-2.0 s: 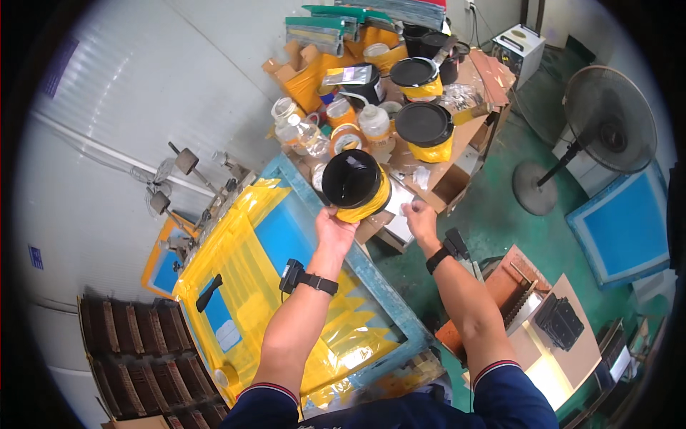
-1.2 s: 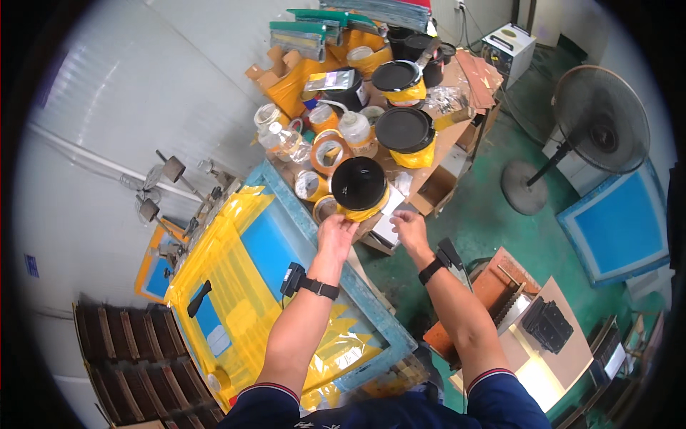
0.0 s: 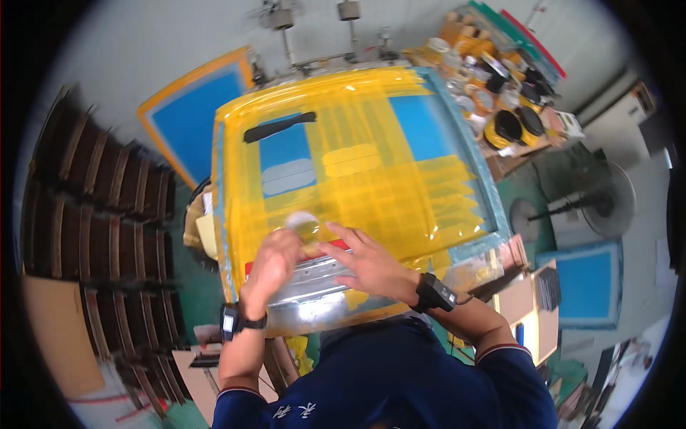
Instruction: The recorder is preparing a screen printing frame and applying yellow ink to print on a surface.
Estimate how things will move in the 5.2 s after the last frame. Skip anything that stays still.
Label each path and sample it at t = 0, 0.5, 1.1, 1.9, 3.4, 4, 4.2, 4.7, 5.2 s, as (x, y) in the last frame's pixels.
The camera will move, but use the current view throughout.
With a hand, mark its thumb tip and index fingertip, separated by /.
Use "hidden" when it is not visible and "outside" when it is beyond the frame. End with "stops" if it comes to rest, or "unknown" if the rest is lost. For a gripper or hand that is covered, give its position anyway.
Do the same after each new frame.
roll of yellow tape: (304, 228) (440, 135) (478, 91) hidden hidden hidden hidden hidden hidden
metal squeegee with red blade: (311, 275) (317, 264) (310, 274) (309, 275) (178, 386) (245, 403) (247, 409) (270, 417) hidden
screen printing frame covered in yellow tape: (352, 182) (352, 182) (352, 182) (352, 182) (338, 191) (342, 183) (334, 186) (370, 183) (370, 183)
left hand: (297, 258)/(298, 251) (335, 248)/(337, 226) (325, 277)/(321, 261) (285, 314)/(272, 294) (213, 412)/(208, 403) (258, 418)/(263, 411) (260, 416)/(267, 412) (204, 346)/(198, 336) (471, 363)/(474, 355)
right hand: (340, 272)/(330, 249) (443, 162)/(442, 158) (470, 103)/(474, 101) (371, 259)/(360, 239) (400, 280)/(395, 269) (409, 267)/(407, 255) (405, 274)/(405, 261) (412, 330)/(417, 320) (494, 382)/(497, 379)

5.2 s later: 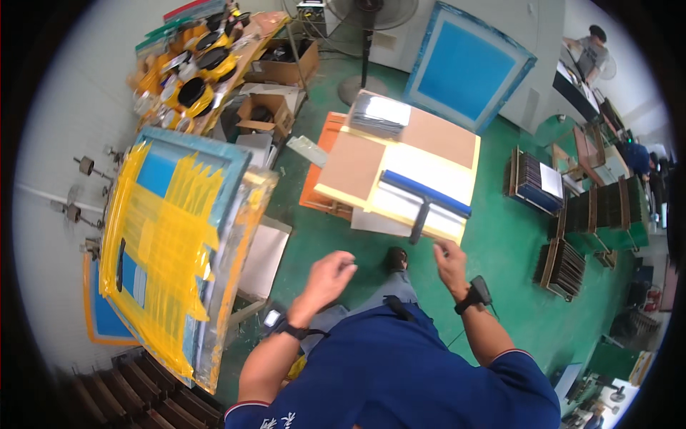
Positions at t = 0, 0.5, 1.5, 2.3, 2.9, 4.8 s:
blue sticky roller with black handle: (427, 195) (428, 192) (427, 195) (425, 202) (423, 214) (140, 283)
left hand: (353, 269)/(349, 260) (419, 234)/(414, 209) (419, 229)/(417, 205) (417, 236)/(415, 210) (415, 247)/(414, 219) (150, 294)/(144, 289)
right hand: (436, 247)/(438, 241) (466, 193)/(464, 199) (458, 196)/(461, 203) (462, 178)/(467, 186) (463, 178)/(469, 184) (253, 196)/(259, 203)

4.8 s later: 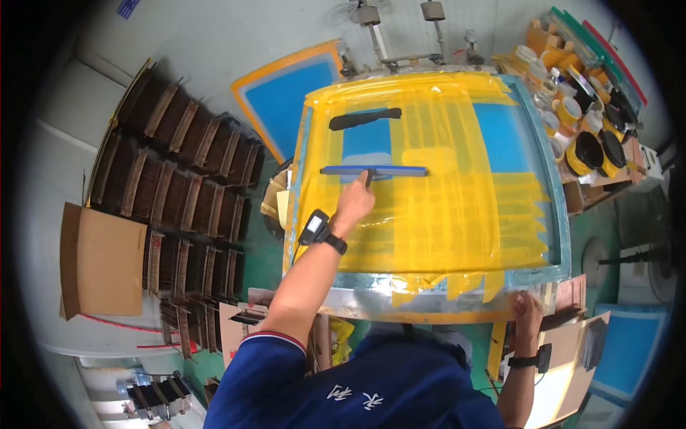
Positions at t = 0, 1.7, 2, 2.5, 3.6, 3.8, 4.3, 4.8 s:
screen printing frame covered in yellow tape: (423, 182) (390, 138) (407, 155) (403, 155) (368, 61) (376, 61) (402, 62) (407, 60)
blue sticky roller with black handle: (373, 171) (294, 252) hidden hidden (322, 227) (345, 197) (357, 175) (361, 153)
left hand: (367, 189)/(363, 172) (292, 300)/(294, 297) (341, 202)/(349, 199) (321, 181)/(329, 176) (298, 281)/(287, 252) (332, 228)/(332, 204) (351, 188)/(351, 179) (351, 165)/(353, 158)
right hand: (529, 291)/(522, 293) (614, 195)/(591, 189) (605, 222)/(587, 203) (605, 239)/(591, 215) (632, 84)/(595, 94) (635, 88)/(600, 101) (653, 126)/(621, 122) (631, 277)/(609, 283)

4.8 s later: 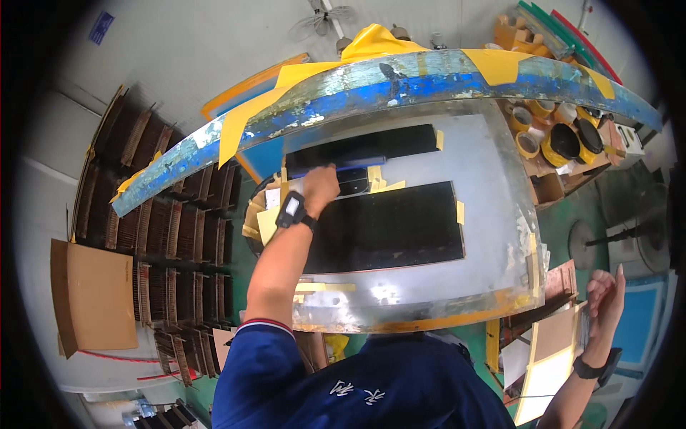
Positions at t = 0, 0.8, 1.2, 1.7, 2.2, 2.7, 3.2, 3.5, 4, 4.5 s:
blue sticky roller with black handle: (339, 166) (335, 197) (409, 249) (548, 393) (555, 391) (541, 396) (560, 402) (574, 382) (568, 388) (553, 401)
left hand: (330, 179)/(331, 173) (329, 221)/(330, 202) (357, 283)/(367, 257) (512, 392)/(533, 387) (533, 394)/(547, 385) (513, 400)/(530, 391) (538, 399)/(552, 390) (550, 390)/(556, 375) (546, 390)/(550, 381) (525, 404)/(539, 395)
right hand: (621, 267)/(598, 275) (594, 306)/(575, 314) (541, 345)/(531, 349) (493, 423)/(484, 423) (503, 417)/(498, 418) stops

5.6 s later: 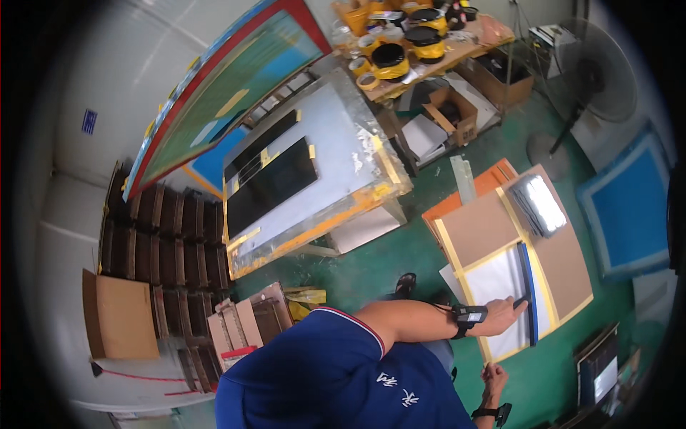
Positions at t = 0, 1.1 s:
blue sticky roller with black handle: (527, 294) (495, 290)
left hand: (504, 317)/(520, 299) (267, 261)/(268, 254)
right hand: (493, 362)/(488, 369) (418, 289)/(425, 292)

